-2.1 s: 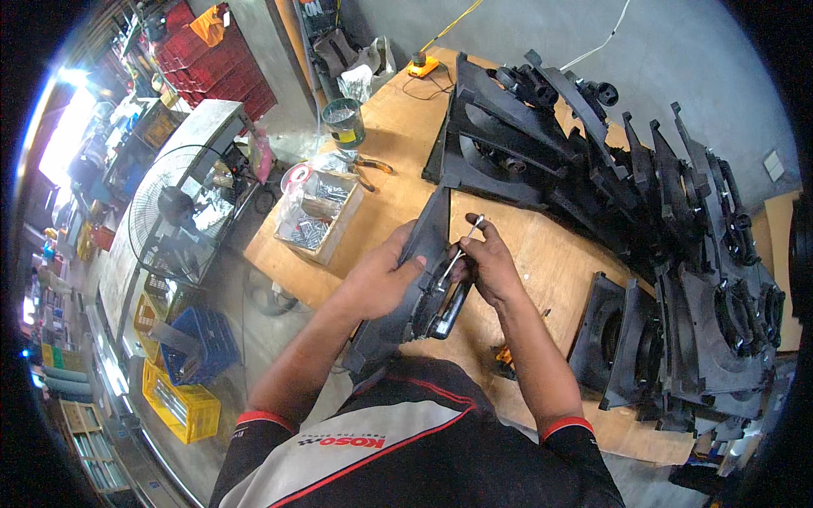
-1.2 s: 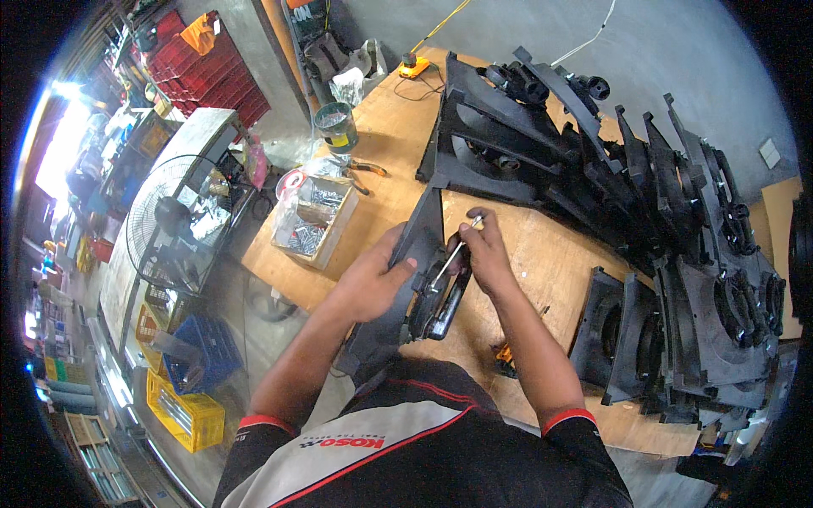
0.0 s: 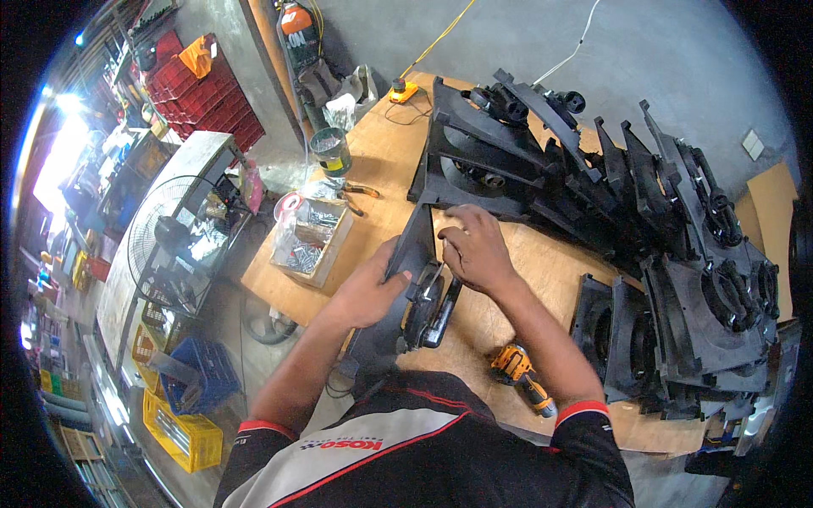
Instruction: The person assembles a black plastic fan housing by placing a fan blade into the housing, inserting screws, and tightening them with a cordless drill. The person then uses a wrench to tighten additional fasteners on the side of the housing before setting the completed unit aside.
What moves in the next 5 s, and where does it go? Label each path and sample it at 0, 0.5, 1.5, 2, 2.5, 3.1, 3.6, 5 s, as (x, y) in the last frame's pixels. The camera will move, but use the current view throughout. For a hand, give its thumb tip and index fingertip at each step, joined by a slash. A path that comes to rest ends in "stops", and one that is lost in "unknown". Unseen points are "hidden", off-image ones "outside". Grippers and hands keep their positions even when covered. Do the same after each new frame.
black square fan housing: (406, 298) (410, 301) (402, 308) (401, 302) (410, 301) (424, 287) (422, 281) (393, 285)
small silver wrench: (436, 271) (440, 274) hidden hidden hidden hidden hidden (414, 277)
left hand: (405, 274)/(404, 239) (413, 281)/(409, 246) (403, 278)/(402, 244) (400, 268)/(396, 229) (415, 277)/(403, 238) (419, 284)/(406, 237) (415, 280)/(404, 237) (389, 257)/(378, 221)
right hand: (447, 243)/(449, 230) (445, 261)/(456, 255) (420, 269)/(427, 263) (417, 257)/(424, 256) (420, 209)/(426, 203) (427, 188)/(431, 179) (427, 190)/(439, 171) (420, 277)/(436, 269)

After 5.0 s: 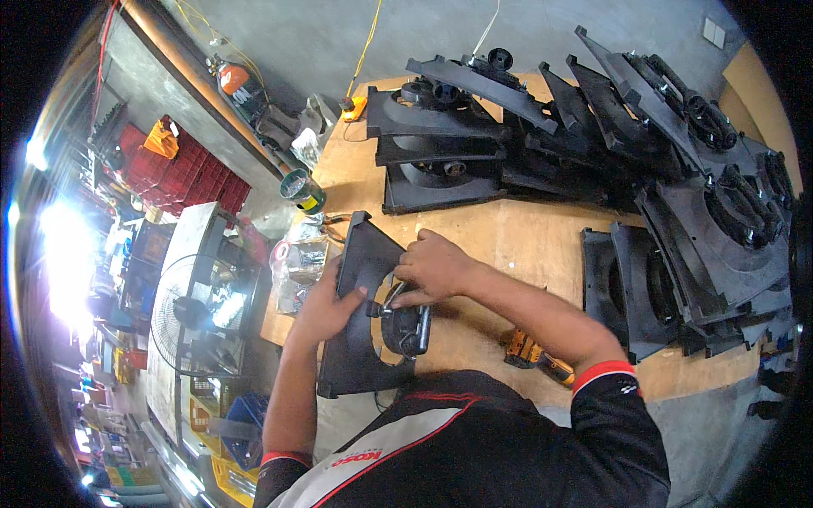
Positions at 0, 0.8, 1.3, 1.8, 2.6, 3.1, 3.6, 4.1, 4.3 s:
black square fan housing: (375, 307) (373, 273) (402, 269) stops
small silver wrench: (394, 293) (447, 240) (453, 255) (458, 268) (457, 263) (456, 260) (461, 257) (445, 262) (440, 264)
left hand: (360, 284)/(343, 253) (313, 274)/(308, 257) (341, 307)/(324, 252) (415, 262)/(421, 249) (418, 253)/(426, 253) (417, 250)/(427, 243) stops
right hand: (398, 292)/(413, 279) (406, 289)/(420, 258) (405, 320)/(417, 273) (476, 268)/(472, 264) (443, 270)/(447, 266) (468, 266)/(473, 257) (477, 260)/(481, 254) (449, 261)/(459, 258) (455, 255)/(466, 249)

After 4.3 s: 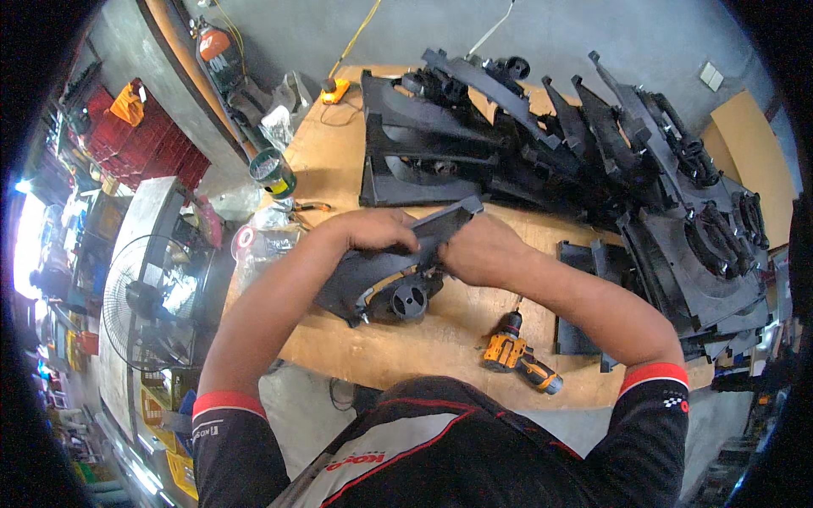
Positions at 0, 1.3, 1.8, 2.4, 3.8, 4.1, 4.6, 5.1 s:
black square fan housing: (394, 269) (389, 263) (394, 264) (425, 285) (403, 277) (405, 278) (387, 259) (391, 262)
small silver wrench: (433, 267) (433, 260) (442, 261) (471, 276) hidden (449, 268) (437, 254) (433, 257)
left hand: (417, 247)/(419, 249) (412, 243)/(413, 243) (407, 248)/(419, 247) (438, 261)/(435, 264) (423, 247)/(430, 247) (422, 251)/(428, 252) (402, 234)/(402, 233) (399, 237)/(401, 234)
right hand: (450, 259)/(462, 254) (448, 256)/(457, 253) (456, 260)/(466, 252) (474, 281)/(485, 267) (448, 280)/(452, 281) (464, 265)/(472, 259) (443, 263)/(461, 250) (439, 267)/(460, 257)

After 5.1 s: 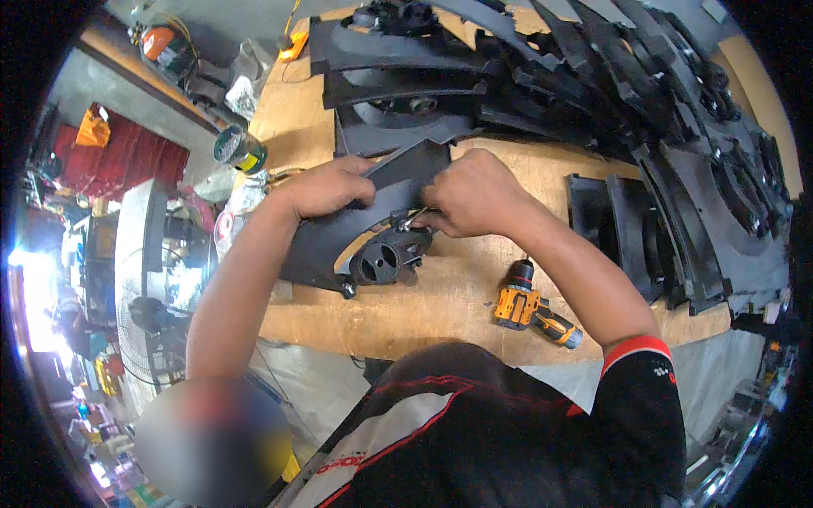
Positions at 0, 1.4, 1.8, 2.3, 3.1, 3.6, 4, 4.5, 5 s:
black square fan housing: (368, 229) (365, 203) (363, 207) (369, 208) (357, 203) (360, 203) (363, 206) (393, 229) (424, 232)
small silver wrench: (418, 213) (408, 247) (402, 251) (423, 248) (411, 240) (406, 245) (455, 245) (477, 254) (477, 254)
left hand: (372, 198)/(377, 192) (330, 160)/(341, 149) (326, 157)/(335, 147) (347, 168)/(355, 138) (334, 150)/(343, 132) (338, 152)/(348, 138) (351, 156)/(364, 142) (390, 205)/(415, 179) (389, 209)/(400, 148)
right hand: (426, 226)/(450, 209) (403, 249)/(399, 254) (397, 247)/(385, 259) (414, 242)/(413, 246) (405, 234)/(404, 260) (408, 237)/(388, 259) (450, 250)/(451, 248) (428, 267)/(416, 272) (526, 313)/(535, 286)

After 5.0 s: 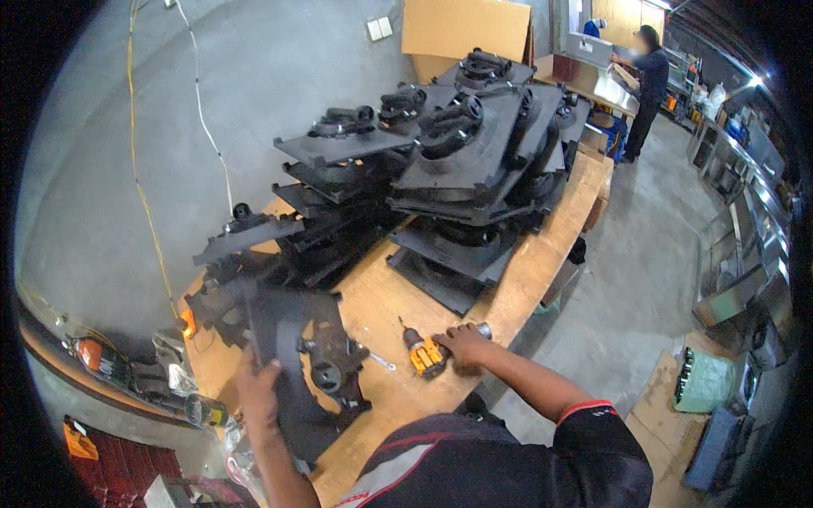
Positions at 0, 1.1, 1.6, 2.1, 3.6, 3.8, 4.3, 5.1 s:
black square fan housing: (309, 366) (370, 343) (387, 348) (386, 345) (382, 342) (378, 337) stops
orange and black cordless drill: (432, 353) (542, 328) (515, 327) (509, 335) (503, 342) (480, 350) (431, 373) (384, 375)
left hand: (276, 365)/(263, 336) (369, 379)/(363, 378) (433, 386)/(436, 390) (396, 341)/(360, 330) (373, 402)/(355, 404) (385, 387)/(366, 385) (354, 405)/(341, 399) (298, 487)/(279, 497)
right hand: (451, 356)/(438, 337) (566, 338)/(555, 318) (550, 326)/(535, 313) (542, 337)/(526, 322) (534, 337)/(514, 324) (513, 340)/(492, 326) (475, 360)/(454, 342) (438, 343)/(418, 322)

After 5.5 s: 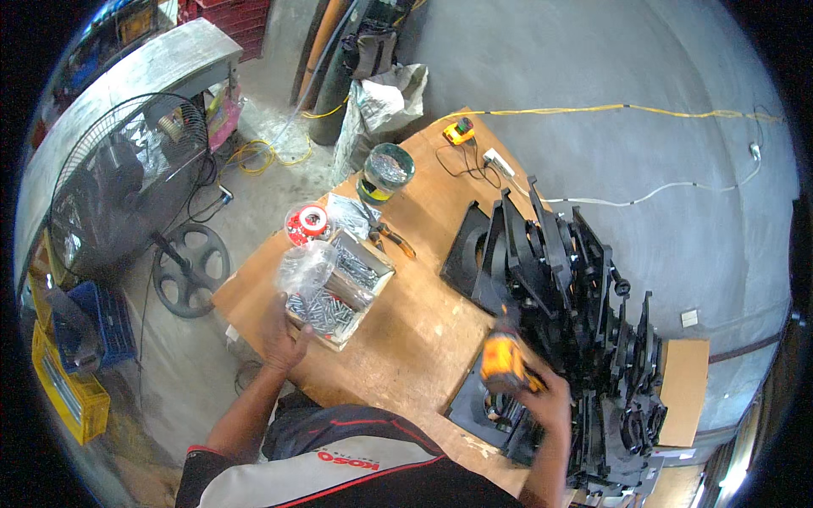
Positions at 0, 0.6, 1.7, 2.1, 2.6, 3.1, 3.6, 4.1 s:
orange and black cordless drill: (507, 363) (412, 207) (431, 216) (431, 216) (418, 205) (468, 345) (467, 358) (457, 335)
grey and black drill battery: hidden hidden (451, 252) (451, 252) (450, 320) (447, 407) (455, 411) (446, 396)
left hand: (307, 327)/(282, 296) (320, 331)/(300, 304) (292, 311)/(277, 286) (293, 319)/(275, 293) (253, 435)/(245, 429) (422, 371)/(409, 333) (450, 348)/(436, 325) (441, 320)/(432, 309)
right hand: (515, 391)/(525, 364) (425, 229)/(436, 215) (419, 387)/(425, 376) (427, 323)/(431, 311) (422, 231)/(435, 220) (463, 384)/(421, 364) (437, 408)/(452, 372) (428, 391)/(441, 360)

